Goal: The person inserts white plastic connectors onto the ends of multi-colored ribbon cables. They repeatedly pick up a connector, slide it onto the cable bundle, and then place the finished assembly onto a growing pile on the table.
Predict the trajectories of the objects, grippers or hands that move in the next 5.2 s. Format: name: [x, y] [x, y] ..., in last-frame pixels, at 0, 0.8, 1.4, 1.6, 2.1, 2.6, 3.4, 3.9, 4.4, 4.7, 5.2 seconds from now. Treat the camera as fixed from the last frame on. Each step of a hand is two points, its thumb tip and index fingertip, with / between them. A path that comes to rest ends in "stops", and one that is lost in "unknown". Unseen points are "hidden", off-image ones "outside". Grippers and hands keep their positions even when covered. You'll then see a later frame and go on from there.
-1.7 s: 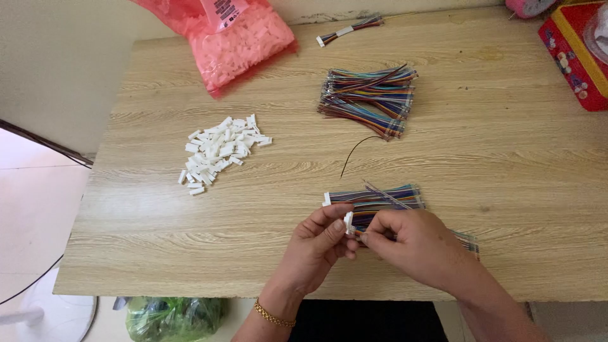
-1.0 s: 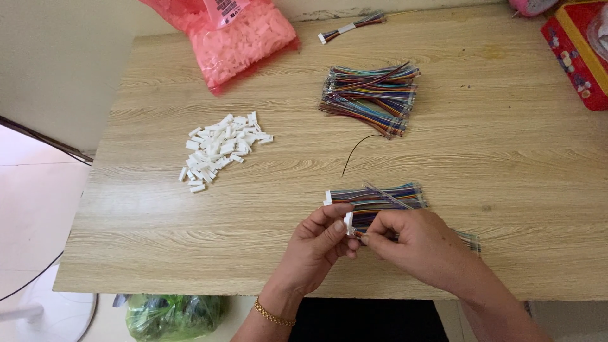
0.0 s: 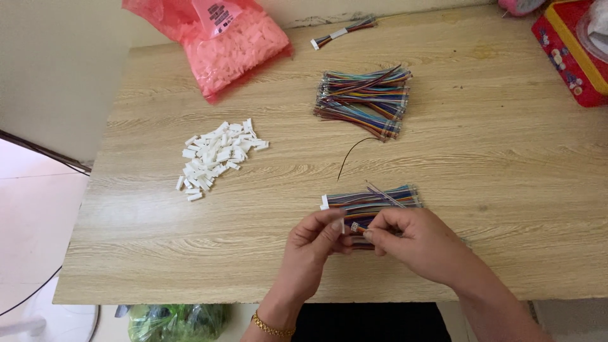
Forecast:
orange, red and purple ribbon cable: [410, 237] [408, 246] [410, 244] [409, 244] [412, 244] [421, 251] [418, 245] [421, 248] [424, 250] [424, 248] [423, 245]
grey and blue ribbon cable: [414, 212] [401, 228] [408, 228] [407, 226] [412, 224] [421, 222] [415, 228] [418, 226] stops
left hand: [336, 224]/[343, 213] [351, 228]/[351, 231] [340, 225]/[346, 207] [341, 224]/[348, 207] [341, 227]/[349, 209] [345, 229]/[353, 213] [346, 233]/[353, 216] [346, 233]/[352, 216] [345, 231]/[353, 215] [348, 234]/[354, 216] [351, 236]/[357, 217]
right hand: [368, 235]/[374, 245] [360, 234]/[355, 238] [364, 237]/[368, 244] [364, 238]/[366, 244] [364, 237]/[368, 244] [360, 242]/[371, 242] [368, 241]/[373, 246] [369, 241]/[373, 244] [364, 240]/[371, 241] [364, 239]/[373, 243] [368, 240]/[375, 245]

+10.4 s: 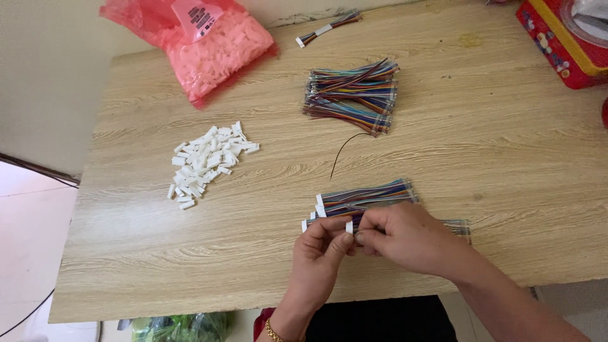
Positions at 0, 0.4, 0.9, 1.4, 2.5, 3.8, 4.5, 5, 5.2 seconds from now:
white plastic connector: [349, 228] [348, 219] [337, 215] [342, 215] [325, 217] hidden hidden hidden hidden
orange, red and purple ribbon cable: [413, 234] [409, 225] [407, 216] [409, 216] [377, 223] hidden hidden hidden hidden
grey and blue ribbon cable: [409, 214] [405, 211] [400, 202] [408, 197] [389, 201] [328, 213] [326, 212] [361, 223] [368, 232]
left hand: [348, 236]/[350, 223] [345, 226]/[349, 214] [332, 216]/[338, 210] [339, 220]/[343, 211] [324, 228]/[328, 213] [363, 232]/[359, 224] [351, 223]/[354, 227] [317, 211]/[322, 216] [336, 216]/[340, 224]
right hand: [357, 238]/[365, 240] [363, 230]/[362, 237] [356, 239]/[356, 225] [356, 234]/[362, 226] [361, 230]/[360, 214] [374, 232]/[368, 235] [372, 231]/[371, 231] [406, 229]/[407, 231] [385, 222]/[385, 208]

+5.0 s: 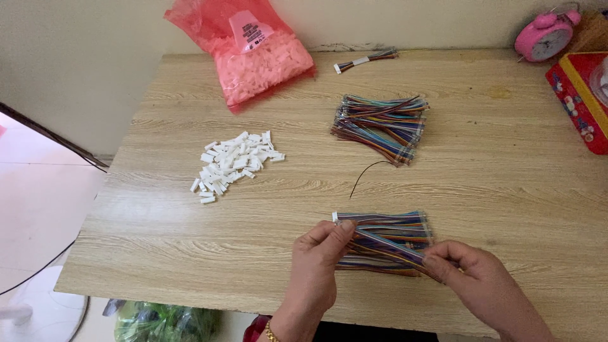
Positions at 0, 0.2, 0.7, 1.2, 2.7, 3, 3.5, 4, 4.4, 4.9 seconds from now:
grey and blue ribbon cable: [385, 244] [394, 254] [411, 260] [407, 259] [407, 265] [410, 264] [412, 267] [416, 268] stops
left hand: [347, 225]/[352, 231] [364, 233]/[366, 242] [374, 241]/[379, 243] [370, 238]/[375, 245] [368, 241]/[374, 242] [366, 239]/[371, 243] [360, 236]/[370, 252] [365, 237]/[373, 248] [350, 233]/[368, 244] [368, 241]/[375, 248]
right hand: [427, 259]/[427, 261] [412, 247]/[412, 234] [388, 246]/[384, 248] [389, 246]/[392, 245] [387, 251]/[392, 253] [386, 251]/[391, 251] [390, 252]/[391, 260] [383, 253]/[383, 250] [385, 246]/[386, 253] [384, 247]/[387, 254]

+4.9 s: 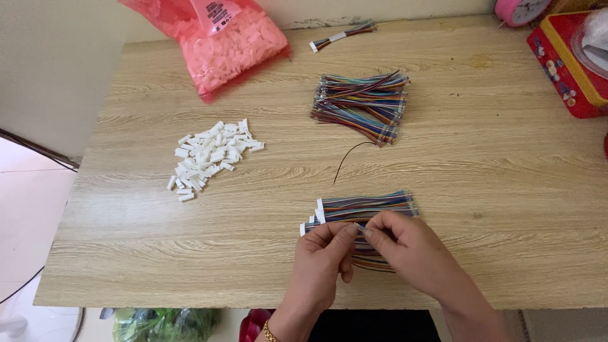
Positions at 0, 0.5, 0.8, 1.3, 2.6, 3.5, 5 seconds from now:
white plastic connector: hidden hidden [346, 254] [346, 251] [351, 237] stops
orange, red and purple ribbon cable: [380, 267] [380, 267] [380, 267] [389, 266] [405, 263] [411, 262] [410, 262]
grey and blue ribbon cable: [401, 249] [403, 250] [404, 250] [404, 250] [409, 257] stops
left hand: [350, 227]/[357, 233] [352, 228]/[357, 241] [334, 222]/[340, 221] [344, 240]/[347, 252] [345, 230]/[356, 237] [345, 229]/[357, 237] [348, 237]/[356, 236]

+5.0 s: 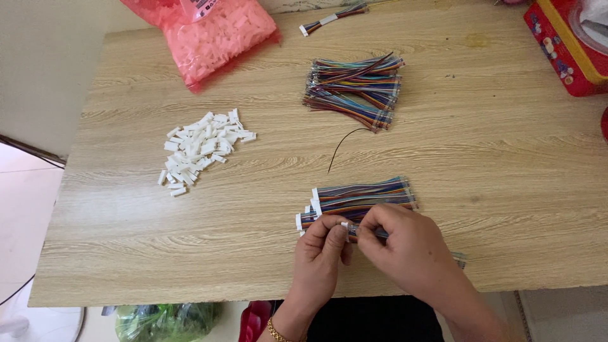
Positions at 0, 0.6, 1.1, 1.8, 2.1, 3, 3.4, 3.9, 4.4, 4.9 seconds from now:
white plastic connector: [345, 227] [348, 227] [348, 231] [339, 219] [334, 215] [335, 222] [339, 222] [338, 227] [332, 222] [326, 220]
orange, red and purple ribbon cable: [404, 252] [408, 246] [406, 249] [403, 233] [401, 221] [391, 227] [394, 234] [396, 234] [390, 237] [374, 227]
grey and blue ribbon cable: [406, 242] [409, 237] [407, 240] [402, 223] [399, 210] [391, 218] [393, 227] [396, 226] [390, 229] [374, 219]
left hand: [342, 228]/[350, 227] [345, 228]/[346, 231] [343, 226]/[349, 231] [334, 211]/[341, 221] [325, 206]/[332, 215] [328, 216]/[336, 219] [336, 222]/[343, 226] [333, 221]/[342, 225] [328, 224]/[334, 222] [322, 218]/[327, 217]
right hand: [360, 233]/[371, 232] [360, 236]/[368, 232] [360, 231]/[363, 232] [351, 223]/[357, 210] [353, 220]/[359, 210] [352, 225]/[355, 211] [350, 233]/[356, 233] [351, 224]/[351, 225] [341, 228]/[346, 227] [339, 203]/[347, 206]

